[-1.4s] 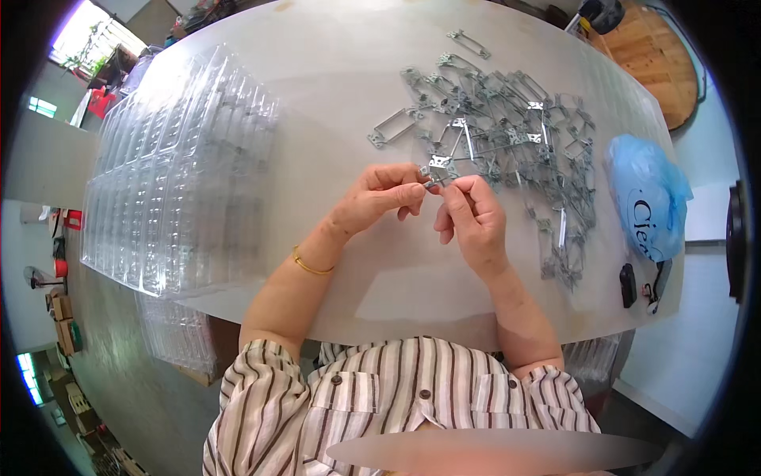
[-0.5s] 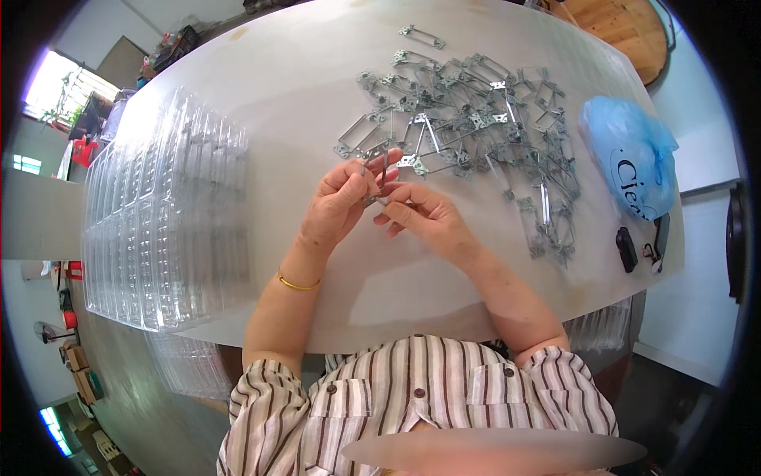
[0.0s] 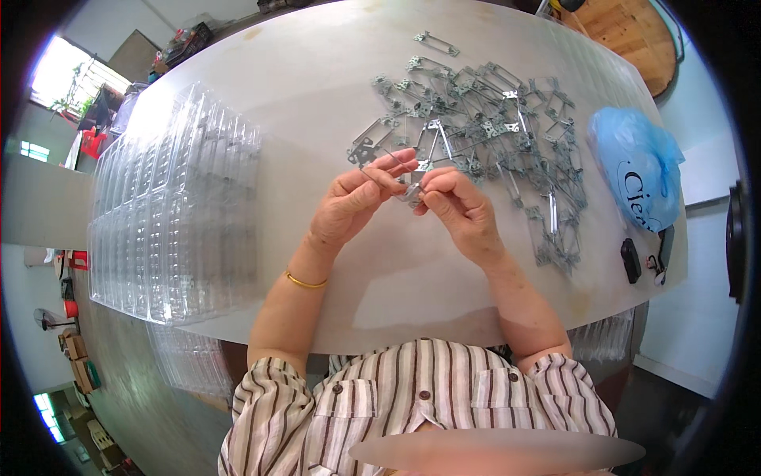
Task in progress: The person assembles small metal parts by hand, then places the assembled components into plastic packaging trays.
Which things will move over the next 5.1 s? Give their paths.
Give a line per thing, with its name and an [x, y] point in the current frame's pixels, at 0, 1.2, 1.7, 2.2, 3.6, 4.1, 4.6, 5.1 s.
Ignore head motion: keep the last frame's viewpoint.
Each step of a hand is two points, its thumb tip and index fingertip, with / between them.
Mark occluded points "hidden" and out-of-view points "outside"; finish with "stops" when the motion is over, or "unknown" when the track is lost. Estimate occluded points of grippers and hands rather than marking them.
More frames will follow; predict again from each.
rectangular metal bracket: [388, 182] [384, 191] [392, 190] [402, 191] [381, 190] [384, 192] [394, 194] [403, 204]
thin metal rod tool: [419, 190] [432, 177] [428, 180] [435, 178] [434, 186] [422, 187] [421, 187] [428, 192]
left hand: [374, 184]/[394, 190] [376, 176]/[372, 195] [389, 187]/[385, 198] [394, 196]/[389, 203] [374, 173]/[377, 196] [380, 178]/[379, 200] [388, 189]/[384, 204] [395, 200]/[387, 212]
right hand: [431, 197]/[429, 192] [441, 184]/[446, 183] [434, 190]/[440, 191] [431, 188]/[434, 176] [431, 188]/[430, 194] [427, 193]/[427, 199] [428, 191]/[429, 195] [437, 188]/[427, 195]

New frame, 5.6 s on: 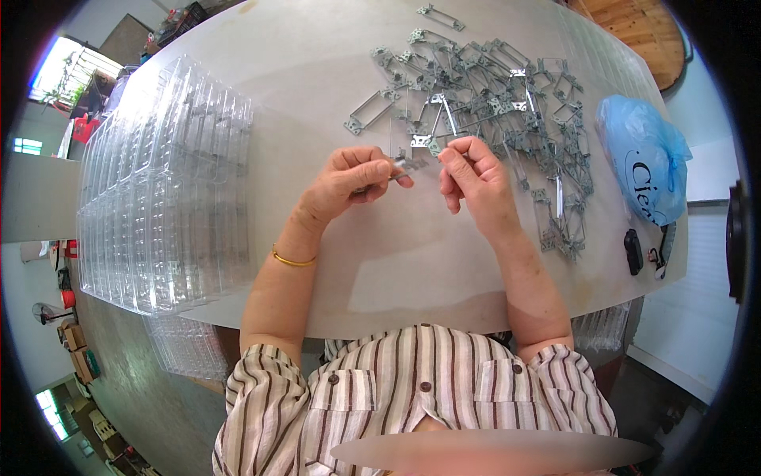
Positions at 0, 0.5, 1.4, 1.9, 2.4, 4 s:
rectangular metal bracket: [396, 173] [384, 169] [400, 167] [397, 160] [403, 166] [435, 139]
thin metal rod tool: [442, 149] [418, 162] [424, 167] [422, 166] [444, 145] [470, 138]
left hand: [392, 168]/[384, 185] [385, 155]/[384, 171] [395, 166]/[397, 174] [395, 163]/[384, 174] [410, 179]/[398, 171] [401, 149]/[399, 147]
right hand: [449, 153]/[446, 161] [428, 172]/[423, 177] [432, 174]/[424, 179] [434, 172]/[431, 180] [447, 154]/[442, 154] [470, 141]/[466, 137]

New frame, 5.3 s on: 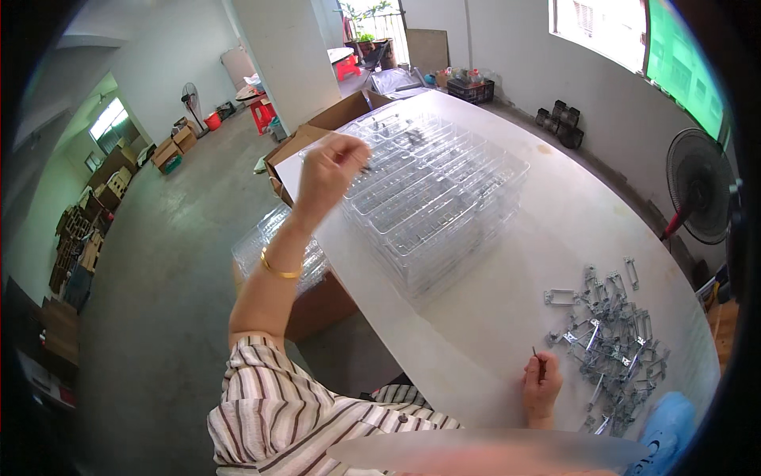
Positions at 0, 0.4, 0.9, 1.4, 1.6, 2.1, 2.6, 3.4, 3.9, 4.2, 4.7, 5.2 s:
rectangular metal bracket: [364, 168] [350, 147] [356, 150] [357, 151] [356, 151] [353, 149] [353, 150] hidden hidden hidden hidden hidden
rectangular metal bracket: [561, 297] [561, 297] [561, 297] [561, 297] [561, 297] [561, 297] [561, 297] [561, 297] [561, 297] [563, 293] [564, 287] [544, 353]
thin metal rod tool: [539, 361] [541, 362] [541, 361] [540, 361] [540, 360] [540, 361] [539, 363] [541, 345] [551, 344] [551, 346] [553, 352] [570, 351]
left hand: [365, 153]/[365, 153] [337, 144]/[334, 145] [345, 148]/[342, 148] [347, 156]/[340, 155] [346, 155]/[340, 155] [334, 147]/[341, 144] [325, 158]/[347, 155] [473, 333]/[492, 326] [545, 297]/[551, 286] [552, 296]/[554, 283] [552, 296]/[553, 286] [538, 344]/[545, 358]

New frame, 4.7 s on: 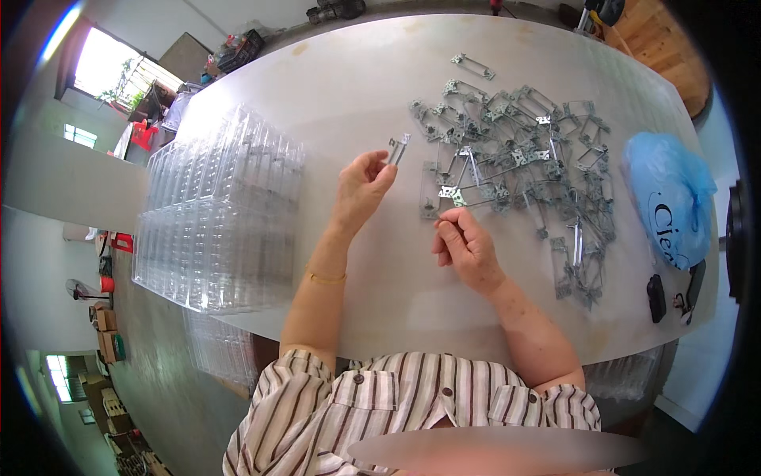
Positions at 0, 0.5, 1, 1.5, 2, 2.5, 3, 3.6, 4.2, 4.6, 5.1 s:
rectangular metal bracket: [396, 152] [428, 235] [412, 235] [414, 230] [413, 230] [413, 242] [411, 238] [406, 233] [415, 235] [427, 258] [410, 241]
thin metal rod tool: [442, 220] [457, 207] [444, 223] [441, 226] [437, 226] [436, 228] [462, 232] [435, 227] [437, 233] [460, 237] [447, 232]
left hand: [392, 171]/[389, 159] [415, 231]/[441, 231] [406, 215]/[435, 234] [413, 224]/[427, 240] [419, 236]/[427, 228] [427, 248]/[429, 237] [411, 228]/[431, 239] [401, 219]/[424, 231] [415, 238]/[420, 249] [422, 255]/[434, 264] [401, 222]/[430, 238]
right hand: [443, 226]/[439, 229] [457, 217]/[456, 211] [451, 234]/[450, 230] [447, 237]/[446, 236] [442, 234]/[445, 223] [441, 234]/[439, 237] [463, 213]/[460, 218] [440, 236]/[440, 236] [444, 231]/[436, 232] [460, 215]/[459, 227] [447, 237]/[452, 227]

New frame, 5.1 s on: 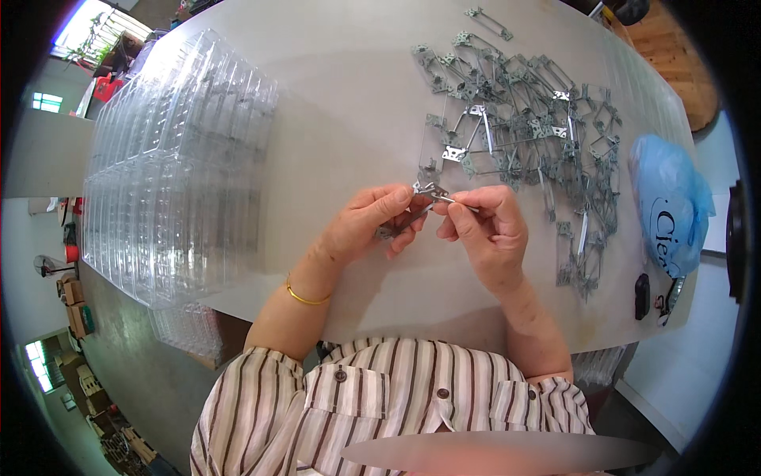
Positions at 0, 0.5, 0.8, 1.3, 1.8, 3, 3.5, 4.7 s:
rectangular metal bracket: [411, 209] [422, 207] [425, 209] [396, 183] [424, 191] [410, 196] [418, 204] [430, 211]
thin metal rod tool: [458, 203] [449, 203] [470, 222] [438, 189] [458, 182] hidden [461, 188] [446, 187]
left hand: [402, 185]/[432, 207] [421, 219]/[440, 201] [421, 225]/[437, 201] [395, 187]/[411, 160] [410, 196]/[415, 159] [400, 182]/[395, 210] [406, 193]/[408, 216] [425, 223]/[411, 235]
right hand: [456, 209]/[464, 199] [448, 213]/[455, 213] [449, 212]/[452, 214] [457, 193]/[449, 198] [471, 187]/[465, 189] [491, 180]/[493, 176] [472, 203]/[471, 197] [457, 203]/[453, 201]

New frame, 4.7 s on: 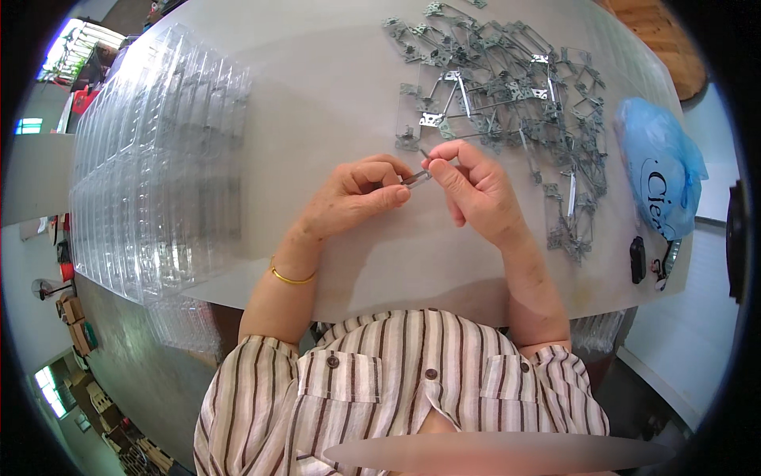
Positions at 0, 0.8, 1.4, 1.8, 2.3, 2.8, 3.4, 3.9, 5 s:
rectangular metal bracket: [410, 180] [391, 168] [394, 170] [401, 178] [413, 199] [396, 177] [399, 172] [405, 176] [407, 169]
thin metal rod tool: [424, 154] [432, 149] [431, 154] [427, 156] [439, 190] [462, 162] [427, 160] [432, 166] [436, 140]
left hand: [406, 192]/[393, 205] [376, 161]/[376, 186] [383, 169]/[378, 192] [389, 182]/[383, 200] [402, 205]/[388, 219] [386, 176]/[378, 201] [386, 171]/[384, 192] [394, 184]/[385, 201] [374, 158]/[377, 151]
right hand: [437, 169]/[433, 168] [441, 161]/[439, 165] [439, 163]/[438, 165] [442, 157]/[434, 160] [437, 167]/[437, 184] [461, 142]/[452, 151] [430, 170]/[424, 175] [437, 172]/[429, 186] [442, 153]/[439, 158]

